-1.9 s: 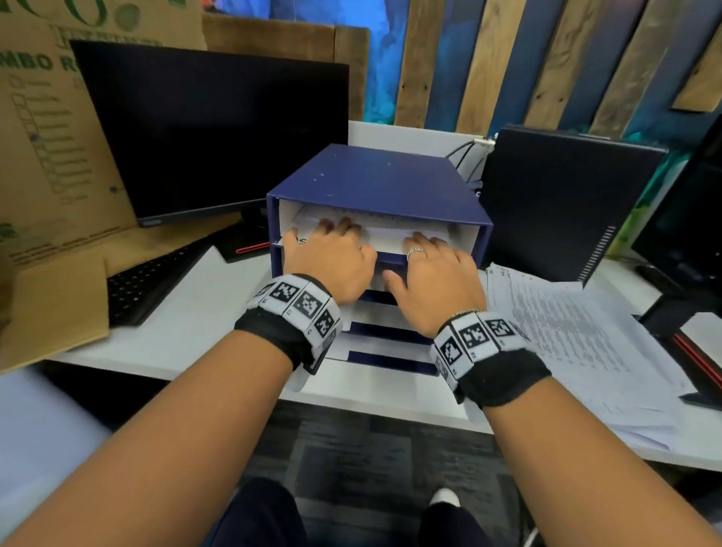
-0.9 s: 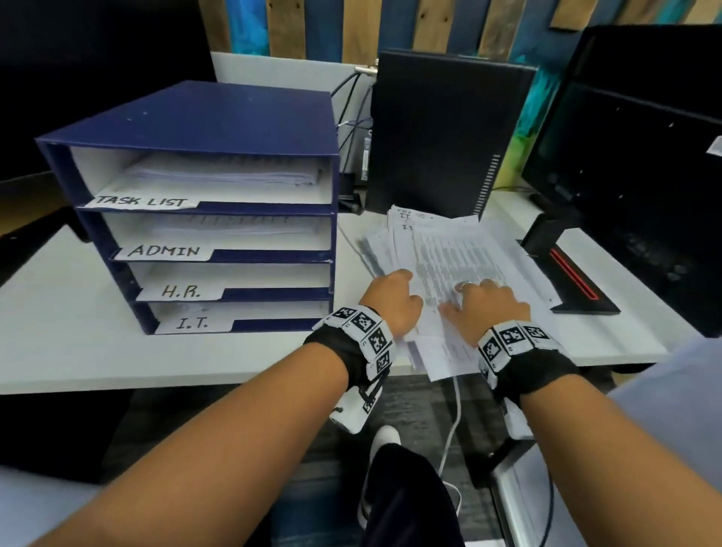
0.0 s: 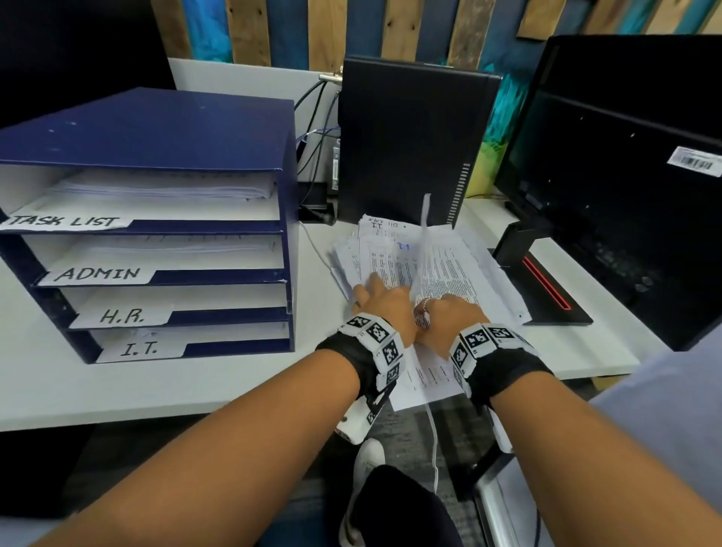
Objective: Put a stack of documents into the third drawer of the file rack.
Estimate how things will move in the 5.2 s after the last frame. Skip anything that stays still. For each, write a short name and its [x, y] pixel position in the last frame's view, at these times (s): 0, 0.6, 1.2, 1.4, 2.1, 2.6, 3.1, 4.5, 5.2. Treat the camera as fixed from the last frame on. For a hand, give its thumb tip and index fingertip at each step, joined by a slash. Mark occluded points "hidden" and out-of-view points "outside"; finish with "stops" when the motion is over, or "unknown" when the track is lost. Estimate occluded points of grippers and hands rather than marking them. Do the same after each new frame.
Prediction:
stack of printed papers marked I.T.: [446, 280] [441, 276] [431, 259] [426, 283] [416, 324] [417, 306] [291, 400] [185, 345] [182, 341]
left hand: [396, 321]/[401, 303] [387, 289]/[391, 290] [371, 271]/[365, 264] [349, 263]/[352, 262] [359, 294]/[353, 288] [346, 266]/[351, 273] [216, 332]/[225, 337] [121, 334]/[116, 341] [152, 348]/[168, 343]
right hand: [409, 326]/[422, 316] [405, 324]/[419, 315] [464, 263]/[503, 247] [496, 280]/[504, 280] [462, 315]/[477, 308] [471, 275]/[482, 254] [354, 346]/[346, 321] [271, 354]/[271, 347] [250, 356]/[255, 331]

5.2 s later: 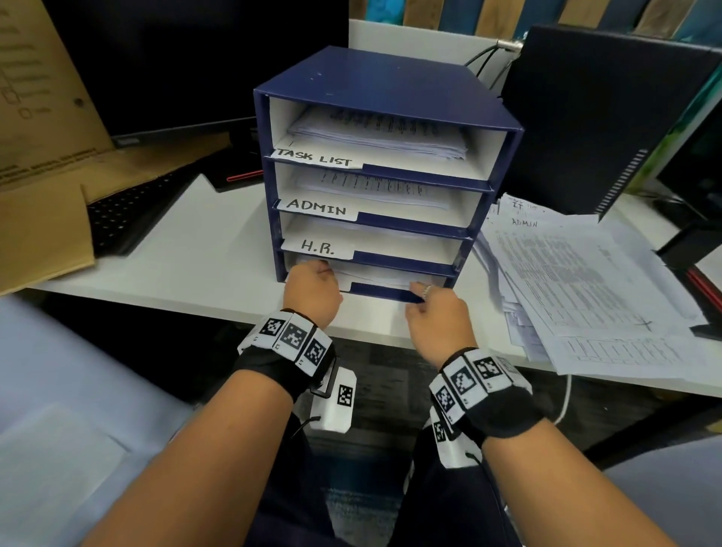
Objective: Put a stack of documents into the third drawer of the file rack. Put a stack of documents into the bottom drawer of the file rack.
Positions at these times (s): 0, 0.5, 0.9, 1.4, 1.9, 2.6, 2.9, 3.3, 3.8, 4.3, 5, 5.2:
stack of printed papers marked I.T.: [372, 276] [389, 274] stops
stack of printed papers marked ADMIN: [570, 282] [570, 282] [570, 282] [593, 290] [604, 280] [564, 268] [597, 272] [556, 295] [402, 334] [372, 261] [389, 195] [385, 193]
left hand: [328, 279]/[338, 278] [376, 283]/[395, 280] [523, 298]/[527, 290] [540, 288]/[553, 289] [570, 299]/[584, 283] [562, 281]/[550, 242] [544, 273]/[544, 250] [483, 271]/[486, 261] [320, 295]/[338, 302] [297, 215]/[302, 242] [331, 178]/[325, 193] [324, 187]/[337, 189]
right hand: [413, 302]/[413, 282] [435, 288]/[424, 298] [557, 290]/[552, 288] [560, 305]/[568, 303] [579, 312]/[578, 307] [578, 318]/[579, 313] [628, 287]/[664, 269] [649, 286]/[655, 273] [475, 309]/[468, 296] [449, 285]/[435, 286] [437, 226]/[462, 208] [438, 226]/[453, 203]

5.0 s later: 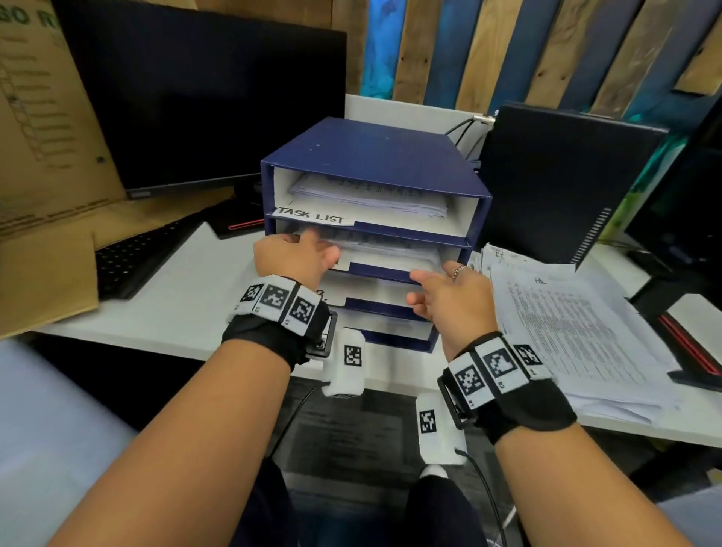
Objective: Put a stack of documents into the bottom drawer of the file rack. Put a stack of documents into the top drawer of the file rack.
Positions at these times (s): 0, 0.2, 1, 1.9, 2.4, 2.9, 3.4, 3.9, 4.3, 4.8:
stack of printed papers marked HR: [564, 327] [564, 327] [564, 327] [583, 321] [588, 318] [585, 318] [588, 310] [573, 317] [556, 356] [468, 368]
left hand: [326, 233]/[320, 246] [319, 240]/[331, 243] [522, 324]/[528, 317] [561, 352]/[560, 338] [570, 331]/[571, 304] [556, 332]/[556, 311] [544, 310]/[551, 276] [511, 300]/[513, 291] [472, 314]/[455, 340] [399, 330]/[407, 326]
right hand: [421, 276]/[445, 260] [423, 276]/[436, 255] [550, 333]/[546, 325] [559, 357]/[566, 358] [571, 356]/[584, 370] [561, 356]/[583, 366] [590, 343]/[589, 330] [631, 320]/[638, 311] [618, 361]/[622, 341] [528, 362]/[540, 345]

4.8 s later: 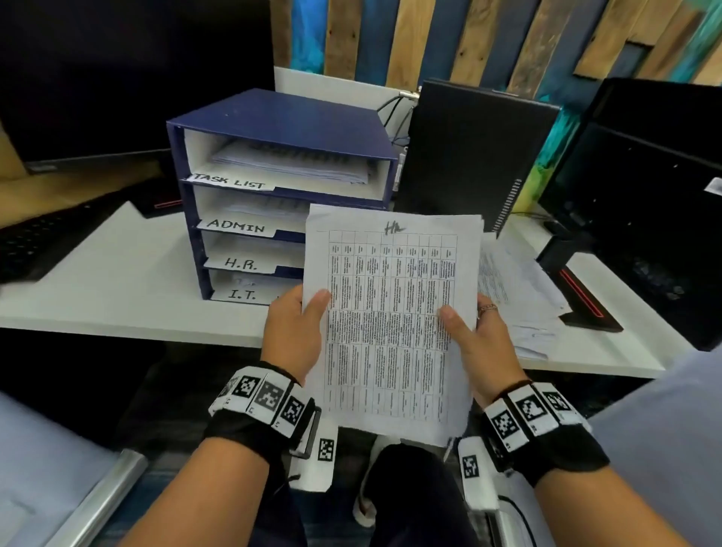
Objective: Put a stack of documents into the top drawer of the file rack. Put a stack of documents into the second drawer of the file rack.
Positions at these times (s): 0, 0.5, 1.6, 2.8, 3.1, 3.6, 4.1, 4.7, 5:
stack of printed papers marked HR: [389, 321] [301, 368] [290, 261] [294, 249] stops
stack of printed papers marked I.T.: [513, 282] [513, 282] [513, 282] [513, 282] [513, 282] [483, 268] [487, 259] [470, 309] [475, 316]
left hand: [323, 290]/[332, 287] [228, 315]/[239, 326] [221, 253]/[226, 255] [367, 294]/[381, 281] [427, 290]/[435, 283] [433, 277]/[420, 278] [437, 273]/[441, 278] [402, 307]/[414, 308] [403, 317]/[411, 316]
right hand: [438, 310]/[449, 295] [345, 354]/[343, 331] [351, 281]/[348, 280] [410, 278]/[401, 280] [463, 295]/[463, 299] [457, 302]/[470, 303] [481, 296]/[488, 286] [483, 322]/[519, 312] [522, 326]/[532, 315]

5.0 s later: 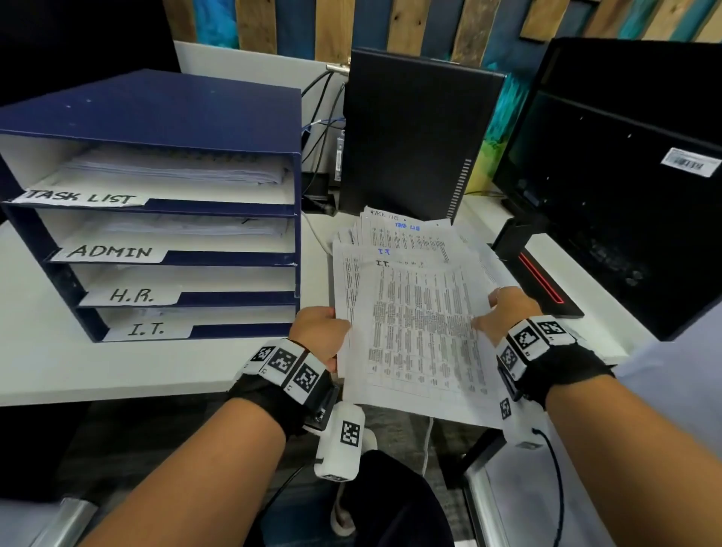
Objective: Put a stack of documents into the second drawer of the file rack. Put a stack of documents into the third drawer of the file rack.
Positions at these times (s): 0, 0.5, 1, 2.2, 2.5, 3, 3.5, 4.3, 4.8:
stack of printed papers marked I.T.: [420, 333] [399, 309] [405, 281] [188, 421] [199, 373] [211, 323] [217, 318] [208, 314] [208, 314]
stack of printed papers marked TASK LIST in blue: [415, 238] [415, 238] [415, 238] [415, 238] [415, 238] [415, 238] [415, 238] [415, 238] [420, 276]
left hand: [346, 333]/[355, 330] [354, 298]/[340, 310] [351, 305]/[352, 290] [94, 399]/[97, 425] [114, 350]/[121, 367] [129, 322]/[129, 328] [157, 322]/[162, 325] [364, 300]/[373, 293] [380, 282]/[377, 285]
right hand: [479, 327]/[489, 313] [454, 291]/[458, 274] [451, 270]/[487, 262] [261, 426]/[254, 418] [283, 384]/[267, 380] [276, 332]/[282, 324] [257, 328]/[262, 318] [411, 302]/[417, 306] [407, 307]/[423, 307]

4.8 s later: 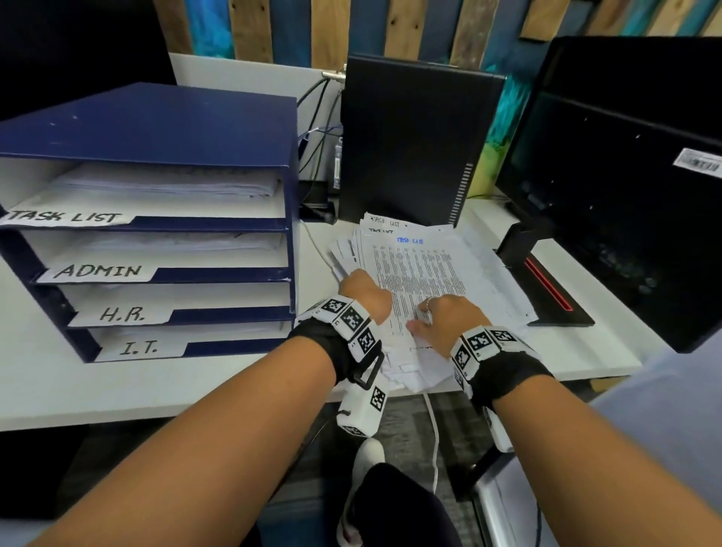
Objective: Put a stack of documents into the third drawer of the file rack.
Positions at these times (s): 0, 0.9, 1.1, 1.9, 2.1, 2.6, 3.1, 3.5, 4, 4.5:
stack of printed papers marked TASK LIST in blue: [420, 288] [432, 313] [434, 308] [450, 303] [421, 313] [211, 339] [159, 255] [160, 201] [180, 180] [215, 184]
left hand: [379, 293]/[377, 296] [373, 300]/[360, 311] [366, 303]/[357, 313] [382, 286]/[382, 278] [332, 294]/[340, 298] [60, 318]/[88, 352] outside [21, 230]/[28, 240] [74, 190]/[102, 196] [174, 207]/[170, 210]
right hand: [409, 319]/[425, 318] [459, 327]/[506, 301] [501, 301]/[506, 288] [499, 309]/[501, 295] [475, 320]/[475, 289] [280, 356]/[293, 326] [251, 286]/[230, 289] [236, 215]/[252, 200] [231, 205]/[236, 206] [273, 209]/[247, 203]

